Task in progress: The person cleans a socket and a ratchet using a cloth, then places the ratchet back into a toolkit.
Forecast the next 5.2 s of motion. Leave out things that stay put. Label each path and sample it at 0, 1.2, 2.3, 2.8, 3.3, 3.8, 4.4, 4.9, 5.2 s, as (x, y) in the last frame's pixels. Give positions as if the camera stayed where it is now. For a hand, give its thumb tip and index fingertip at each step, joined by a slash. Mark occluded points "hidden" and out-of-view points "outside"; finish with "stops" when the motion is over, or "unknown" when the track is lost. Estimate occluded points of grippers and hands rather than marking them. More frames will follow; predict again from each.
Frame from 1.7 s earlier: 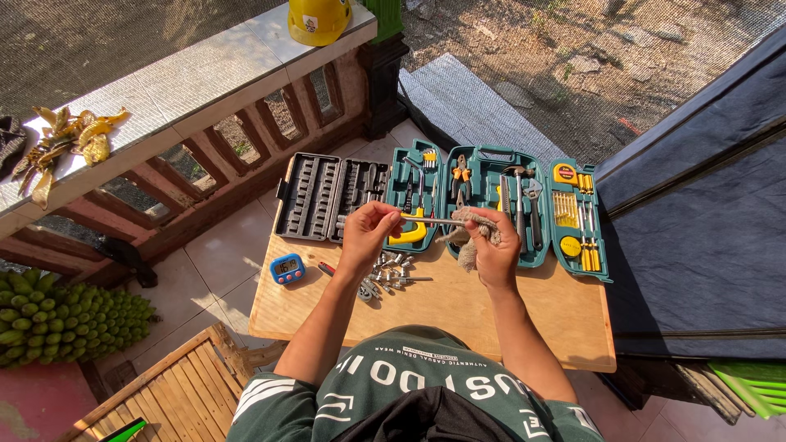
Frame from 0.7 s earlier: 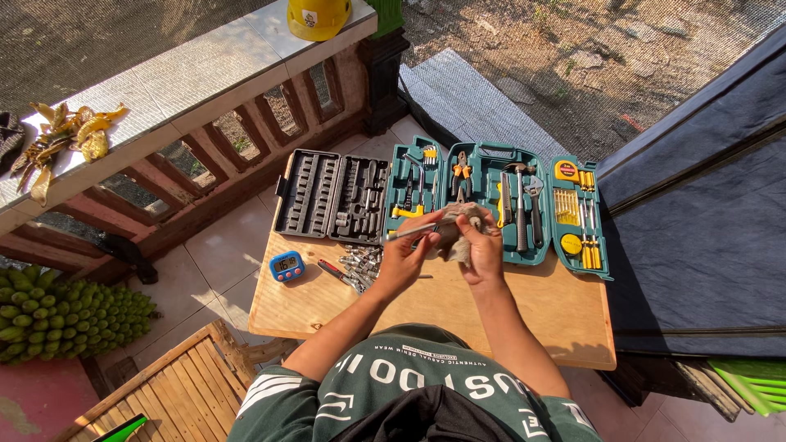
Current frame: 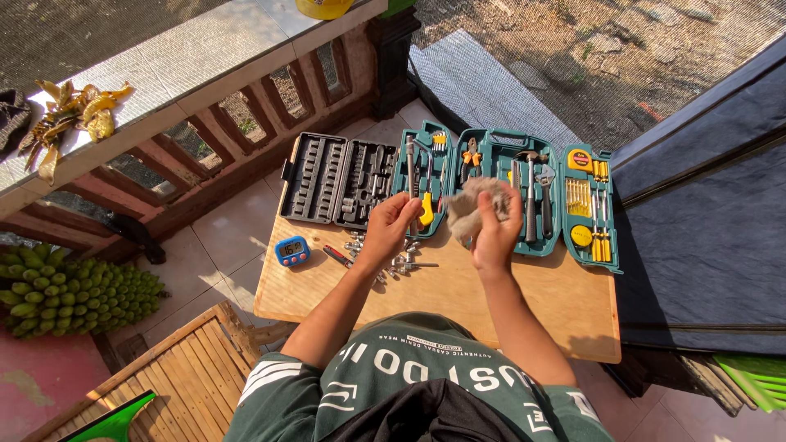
grey-brown cleaning cloth: (472, 206) (429, 204) (499, 220) (493, 219) (491, 222) stops
steel socket extension bar: (411, 178) (419, 248) (382, 158) (389, 168) (388, 168) (389, 172) (389, 173) (389, 176) (373, 161)
left hand: (417, 202)/(420, 217) (426, 259)/(421, 255) (384, 178)/(382, 174) (385, 183)/(381, 171) (383, 189)/(379, 176) (391, 196)/(382, 182) (380, 189)/(378, 182) (386, 194)/(381, 186) (367, 170)/(362, 168)
right hand: (484, 194)/(492, 184) (417, 193)/(421, 188) (503, 191)/(504, 190) (494, 193)/(495, 192) (492, 196)/(492, 195) (486, 197)/(487, 195) stops

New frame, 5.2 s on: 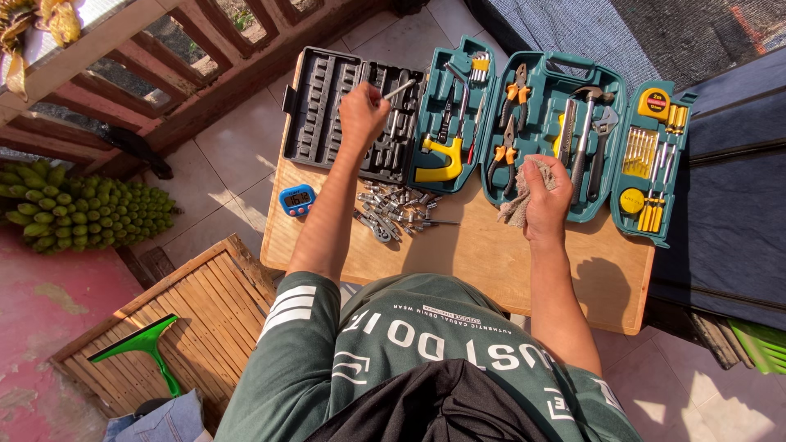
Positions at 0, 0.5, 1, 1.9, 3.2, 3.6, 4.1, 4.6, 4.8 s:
steel socket extension bar: (391, 95) (388, 83) (398, 90) (409, 130) (397, 136) (403, 136) stops
left hand: (383, 106)/(377, 103) (393, 78)/(395, 59) (397, 86)/(399, 73) (413, 144)/(402, 135) (396, 155)/(395, 139) (398, 160)/(398, 137) (407, 153)/(406, 132) (405, 154)/(401, 136) (403, 153)/(398, 135)

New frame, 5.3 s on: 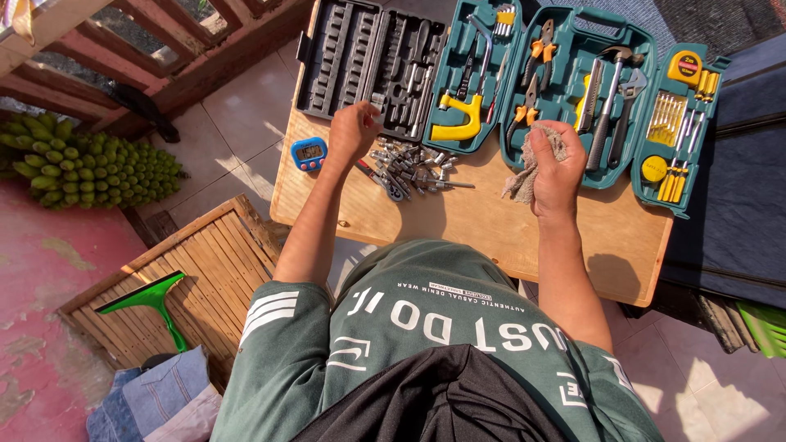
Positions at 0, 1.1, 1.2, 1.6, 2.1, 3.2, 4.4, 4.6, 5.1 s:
grey-brown cleaning cloth: (532, 165) (517, 164) (517, 166) (518, 166) (483, 125) (495, 143) (489, 155) (498, 134) (475, 170)
ratchet with red and black handle: (375, 176) (373, 181) (373, 182) (377, 174) (463, 162) (514, 138) (518, 137) (518, 155) (457, 187)
left hand: (378, 126)/(375, 108) (372, 174)/(380, 169) (370, 172)/(379, 166) (377, 166)/(387, 156) (461, 153)/(464, 141) (473, 128)/(479, 164) (462, 111)/(498, 131) (477, 138)/(476, 86) (405, 88)/(405, 117)
right hand: (535, 131)/(535, 128) (519, 133)/(519, 128) (517, 133)/(517, 128) (518, 137)/(518, 131) (472, 113)/(486, 88) (501, 115)/(483, 102) (481, 136)/(490, 101) (490, 123)/(509, 100) (461, 150)/(444, 146)

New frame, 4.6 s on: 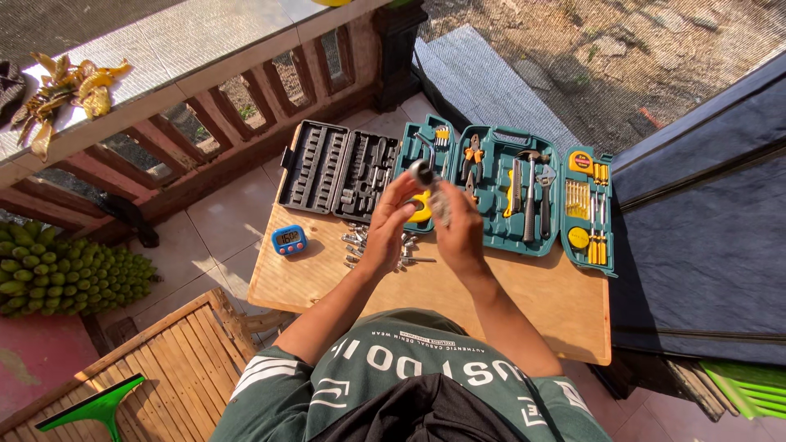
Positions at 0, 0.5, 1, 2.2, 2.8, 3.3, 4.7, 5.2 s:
grey-brown cleaning cloth: (441, 209) (429, 238) (417, 228) (469, 198) (465, 203) (455, 166) (476, 160) (451, 176)
ratchet with red and black handle: (429, 193) (395, 218) (389, 205) (440, 231) (442, 232) (438, 185) (443, 198) (431, 182)
left hand: (422, 207)/(420, 174) (369, 177)/(370, 197) (376, 171)/(382, 185) (435, 236)/(430, 231) (451, 239)/(447, 237) (431, 196)/(432, 209) (443, 221)/(434, 217) (433, 212)/(426, 195)
right hand: (434, 200)/(445, 184) (416, 223)/(403, 221) (411, 228)/(417, 215) (457, 172)/(452, 177) (463, 190)/(455, 184) (469, 156)/(443, 152) (480, 144)/(460, 150) (438, 170)/(428, 164)

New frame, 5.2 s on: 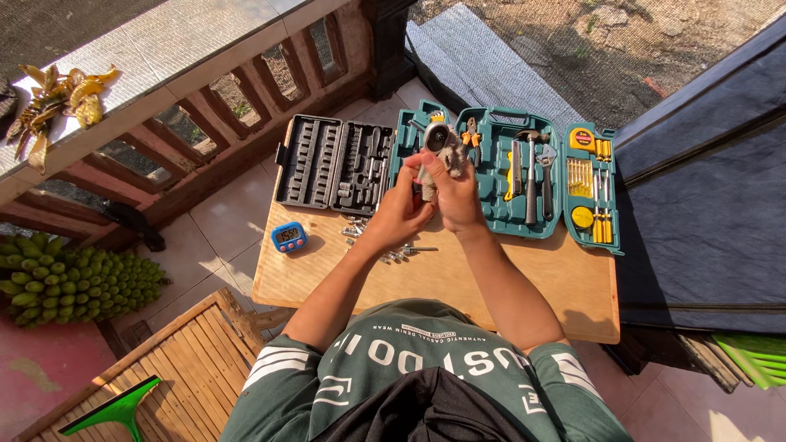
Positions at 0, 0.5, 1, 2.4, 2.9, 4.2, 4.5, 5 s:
grey-brown cleaning cloth: (445, 162) (459, 143) (446, 154) (465, 159) (443, 177) (454, 181) (450, 179) (412, 200)
ratchet with red and black handle: (425, 169) (426, 164) (424, 167) (434, 189) (427, 174) (446, 161) (431, 147) (386, 177)
left hand: (430, 201)/(421, 183) (423, 187)/(429, 190) (422, 185)/(419, 183) (432, 203)/(426, 196) (423, 191)/(422, 186) (418, 191)/(430, 217) (417, 194)/(435, 180) (392, 172)/(402, 165)
right hand: (430, 157)/(421, 151) (463, 141)/(443, 132) (434, 164)/(445, 132) (453, 164)/(459, 150) (436, 177)/(436, 158) (440, 184)/(439, 157) (430, 190)/(439, 158) (409, 217)/(413, 183)

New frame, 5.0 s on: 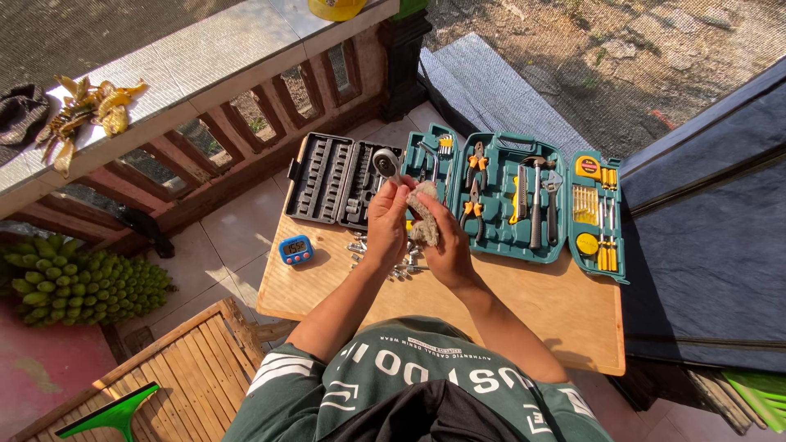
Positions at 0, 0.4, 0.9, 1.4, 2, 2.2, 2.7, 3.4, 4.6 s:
grey-brown cleaning cloth: (422, 214) (456, 210) (462, 187) (463, 196) (478, 196) (481, 199) (484, 210) (474, 189) (425, 216)
ratchet with red and black handle: (398, 190) (401, 181) (439, 205) (432, 202) (427, 203) (427, 203) (423, 209) (432, 201) (395, 194)
left hand: (404, 185)/(414, 179) (400, 177)/(413, 175) (444, 205)/(452, 211) (443, 202)/(449, 201) (436, 203)/(438, 180) (434, 206)/(439, 181) (429, 209)/(444, 187) (438, 205)/(441, 181) (383, 181)/(401, 175)
right hand: (419, 230)/(424, 197) (438, 219)/(442, 190) (448, 186)/(452, 175) (447, 189)/(462, 172) (463, 192)/(461, 180) (464, 196)/(467, 185) (479, 199)/(466, 195) (465, 188)/(460, 172) (416, 210)/(411, 210)

